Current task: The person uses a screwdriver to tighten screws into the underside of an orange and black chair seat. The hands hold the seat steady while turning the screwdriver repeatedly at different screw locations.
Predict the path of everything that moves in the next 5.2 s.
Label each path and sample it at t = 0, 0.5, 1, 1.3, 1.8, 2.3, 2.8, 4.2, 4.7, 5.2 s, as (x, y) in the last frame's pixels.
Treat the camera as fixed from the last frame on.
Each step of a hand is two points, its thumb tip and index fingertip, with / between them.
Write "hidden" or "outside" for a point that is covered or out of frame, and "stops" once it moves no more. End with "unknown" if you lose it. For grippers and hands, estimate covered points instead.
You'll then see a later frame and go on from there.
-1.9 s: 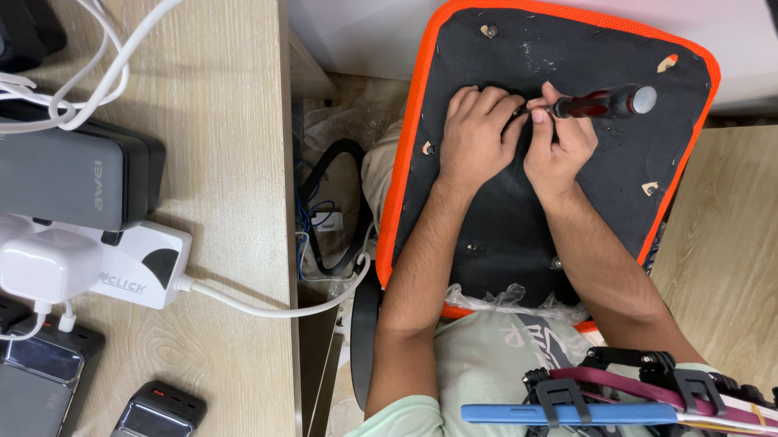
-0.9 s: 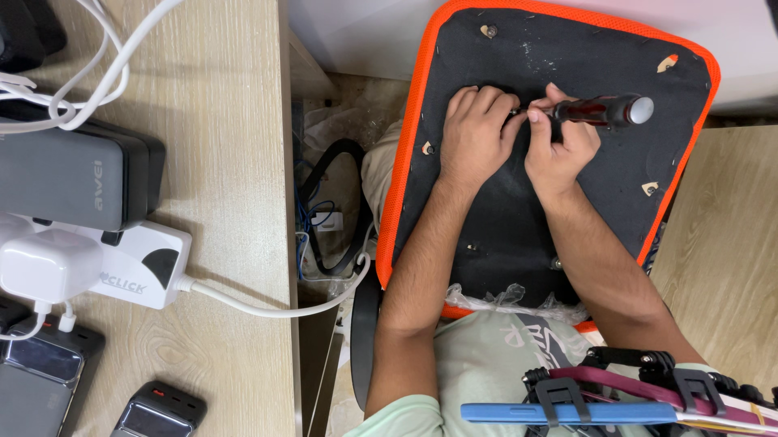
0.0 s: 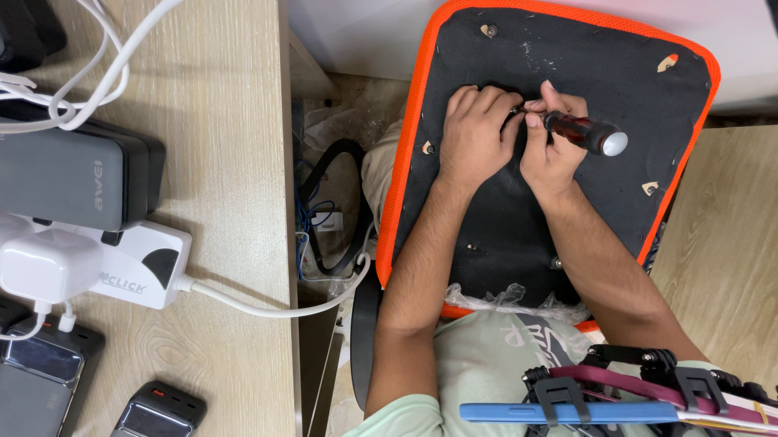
screwdriver with red and black handle: (570, 127) (558, 119) (548, 117) (564, 113) (575, 131) (571, 140) (576, 124) (578, 137) (584, 144) (560, 148)
orange and black chair seat: (547, 164) (545, 165) (544, 165) (544, 165) (546, 169) (546, 169) (552, 166) (553, 166) (547, 170) (529, 171)
left hand: (518, 115)/(517, 101) (518, 113)/(511, 103) (517, 114)/(508, 103) (516, 116)/(515, 99) (517, 123)/(516, 109) (515, 124)/(514, 109) (525, 121)/(521, 108) (529, 123)/(523, 107) (519, 129)/(514, 113) (492, 133)/(491, 111)
right hand: (532, 112)/(539, 87) (529, 111)/(532, 109) (519, 110)/(533, 97) (529, 107)/(525, 105) (532, 118)/(529, 117) (527, 124)/(525, 118) (536, 116)/(547, 114) (538, 120)/(543, 120) (533, 129)/(536, 126) (509, 129)/(511, 122)

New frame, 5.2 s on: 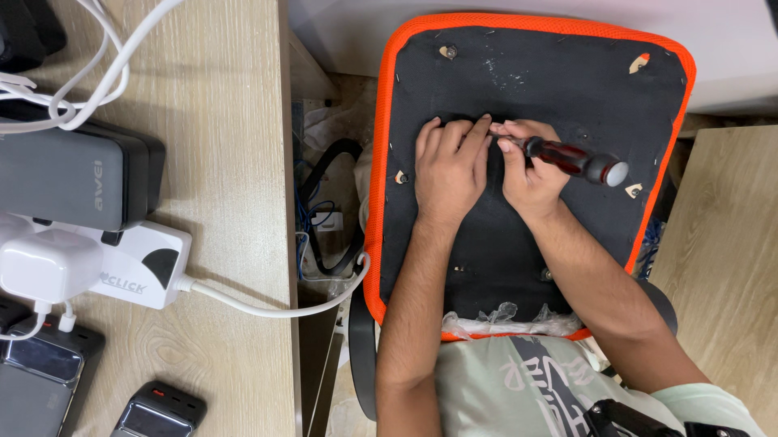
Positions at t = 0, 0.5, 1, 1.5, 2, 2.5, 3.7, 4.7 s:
screwdriver with red and black handle: (557, 154) (552, 149) (561, 130) (556, 122) (554, 128) (559, 118) (569, 115) (602, 125)
orange and black chair seat: (525, 177) (532, 173) (539, 170) (537, 168) stops
left hand: (488, 139)/(488, 117) (504, 129)/(495, 117) (510, 124)/(507, 111) (508, 122)/(507, 105) (504, 121)/(501, 108) (508, 118)/(503, 107) (515, 113)/(508, 111) (505, 118)/(505, 100)
right hand: (505, 135)/(507, 128) (515, 131)/(512, 116) (520, 118)/(517, 110) (519, 115)/(518, 111) (515, 116)/(512, 112) (518, 111)/(508, 106) (517, 110)/(513, 98) (549, 107)/(534, 105)

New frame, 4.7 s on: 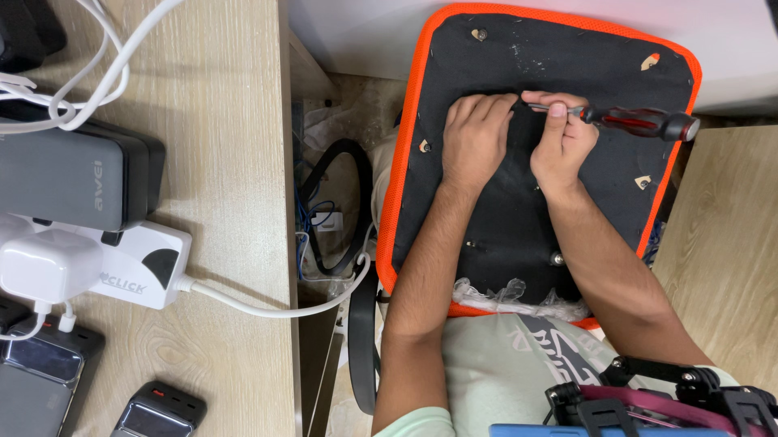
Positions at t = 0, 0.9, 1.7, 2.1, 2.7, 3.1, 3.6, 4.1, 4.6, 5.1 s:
screwdriver with red and black handle: (610, 118) (708, 93) (707, 118) (713, 123) (705, 127) (701, 127) (709, 118) (703, 124) (700, 118) (689, 113)
left hand: (511, 112)/(512, 93) (510, 112)/(516, 94) (592, 131)/(610, 118) (598, 127)/(614, 113) (595, 127)/(613, 107) (599, 126)/(613, 105) (596, 128)/(612, 111) (609, 128)/(610, 107) (616, 126)/(607, 118) (615, 130)/(608, 120)
right hand: (556, 100)/(541, 98) (660, 87)/(635, 95) (656, 107)/(636, 113) (666, 108)/(646, 112) (650, 114)/(634, 118) (643, 110)/(632, 117) (659, 108)/(640, 113) (642, 109)/(630, 115) (640, 107)/(634, 104) (631, 109)/(629, 113)

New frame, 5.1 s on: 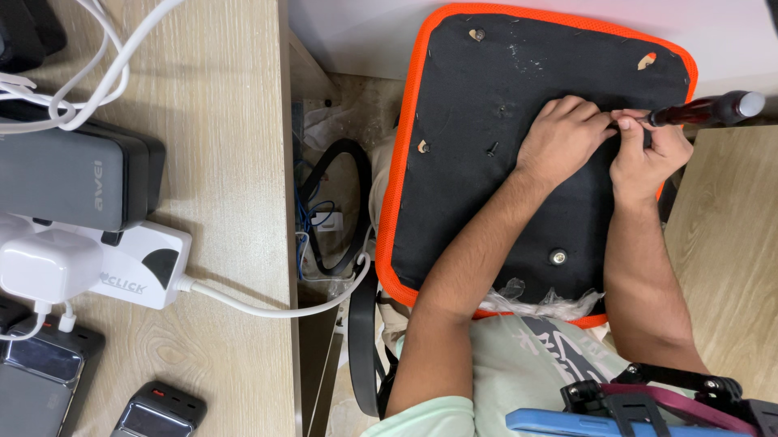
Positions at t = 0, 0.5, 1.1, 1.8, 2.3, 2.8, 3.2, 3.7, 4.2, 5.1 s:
screwdriver with red and black handle: (683, 114) (683, 126) (691, 123) (690, 115) (682, 116) (685, 120) (693, 118) (688, 113) (655, 104) (688, 112)
right hand: (625, 110)/(624, 114) (616, 111)/(630, 118) (629, 106)/(620, 108) (636, 117)/(630, 110) (632, 121)/(629, 116) (628, 113)/(631, 113) (635, 108)/(643, 112) (632, 109)/(639, 112) (627, 114)/(629, 117) (624, 111)/(632, 115)

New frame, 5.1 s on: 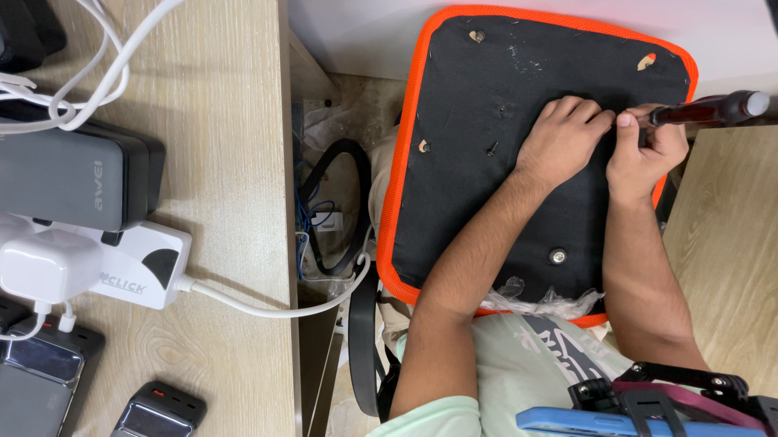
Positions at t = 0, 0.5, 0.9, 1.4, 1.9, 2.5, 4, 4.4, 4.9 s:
screwdriver with red and black handle: (686, 113) (686, 122) (680, 113) (670, 117) (673, 118) (668, 136) (674, 127) (676, 122) (687, 116)

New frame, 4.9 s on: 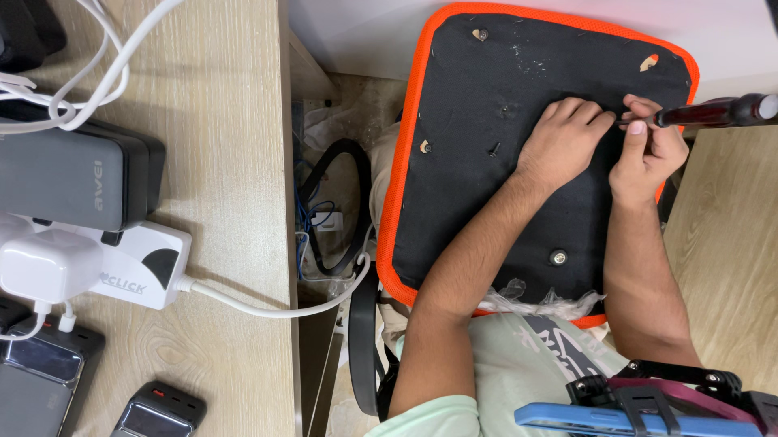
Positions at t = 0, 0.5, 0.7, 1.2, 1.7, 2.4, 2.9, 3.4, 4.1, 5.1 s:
screwdriver with red and black handle: (689, 115) (688, 130) (685, 132) (696, 105) (689, 112) (689, 127) (693, 102) (686, 112) (683, 113) (743, 152)
left hand: (595, 131)/(608, 115) (593, 128)/(612, 94) (592, 127)/(612, 94) (594, 128)/(610, 97) (592, 129)/(607, 105) (592, 128)/(605, 108) (603, 128)/(611, 114) (613, 130)/(613, 114) (607, 127)/(609, 120) (586, 138)/(607, 115)
right hand: (636, 118)/(631, 108) (633, 121)/(632, 108) (630, 118)/(623, 116) (641, 113)/(635, 108) (636, 110)/(628, 111) (634, 115)/(624, 120) (634, 110)/(631, 105) (627, 110)/(633, 111) (627, 110)/(634, 118) (718, 160)/(754, 135)

